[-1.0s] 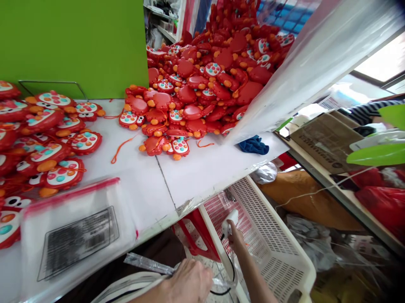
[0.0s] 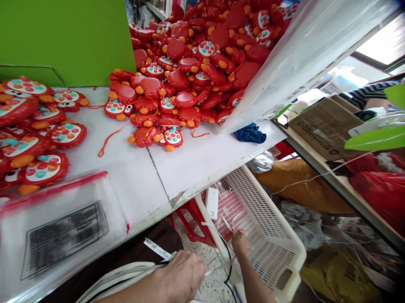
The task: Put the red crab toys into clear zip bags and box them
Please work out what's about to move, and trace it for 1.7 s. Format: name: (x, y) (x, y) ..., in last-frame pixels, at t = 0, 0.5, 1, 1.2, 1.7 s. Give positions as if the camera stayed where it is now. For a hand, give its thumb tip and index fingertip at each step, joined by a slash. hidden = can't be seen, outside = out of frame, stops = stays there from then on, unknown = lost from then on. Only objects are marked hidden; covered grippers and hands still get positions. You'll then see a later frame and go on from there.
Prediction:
clear plastic wrapper: (174, 258) (172, 258) (169, 256) (172, 236) (210, 232)
left hand: (200, 274)/(197, 280) (200, 272)/(198, 279) (198, 269)/(200, 273) (220, 267)/(223, 235) (226, 271)/(227, 225)

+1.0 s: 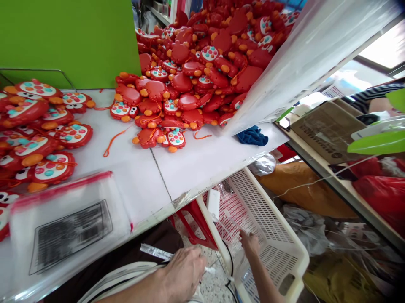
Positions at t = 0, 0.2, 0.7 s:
clear plastic wrapper: (171, 257) (175, 236) (213, 231)
left hand: (200, 270)/(202, 274) (222, 267)/(226, 237) (230, 269)/(230, 225)
right hand: (240, 224)/(243, 224) (233, 215)/(235, 222) (208, 236)/(205, 252)

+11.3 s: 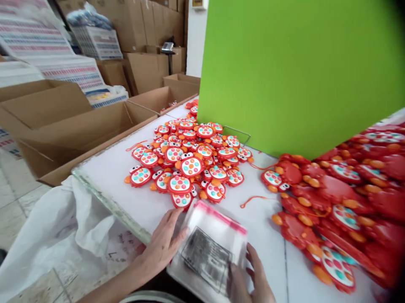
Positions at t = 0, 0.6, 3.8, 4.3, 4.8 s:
stack of clear zip bags: (209, 251) (211, 253) (218, 231) (219, 246) (214, 255)
left hand: (185, 229)/(186, 209) (214, 224)/(223, 222) (196, 233)/(203, 219) (199, 254)/(205, 250) (195, 229)/(197, 216)

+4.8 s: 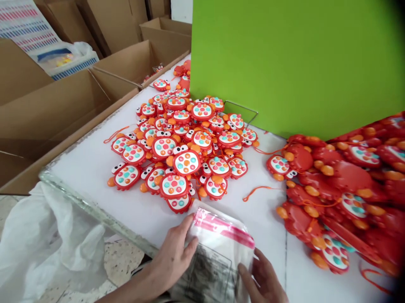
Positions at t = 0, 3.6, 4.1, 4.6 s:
stack of clear zip bags: (216, 261) (253, 266) (302, 265) (242, 254)
left hand: (195, 237)/(196, 218) (217, 258)/(220, 232) unknown

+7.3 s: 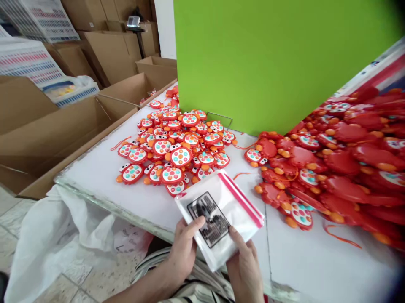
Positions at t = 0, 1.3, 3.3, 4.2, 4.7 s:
stack of clear zip bags: (218, 217) (203, 211) stops
red crab toy: (206, 158) (206, 158) (232, 228) (216, 212) (207, 235)
left hand: (205, 215)/(200, 204) (215, 227)/(213, 219) (209, 220)/(211, 224) (192, 197)/(194, 198) (202, 197)/(199, 204)
right hand: (232, 224)/(236, 214) (237, 224)/(239, 218) (240, 223)/(235, 209) (229, 220)/(229, 197) (211, 220)/(208, 218)

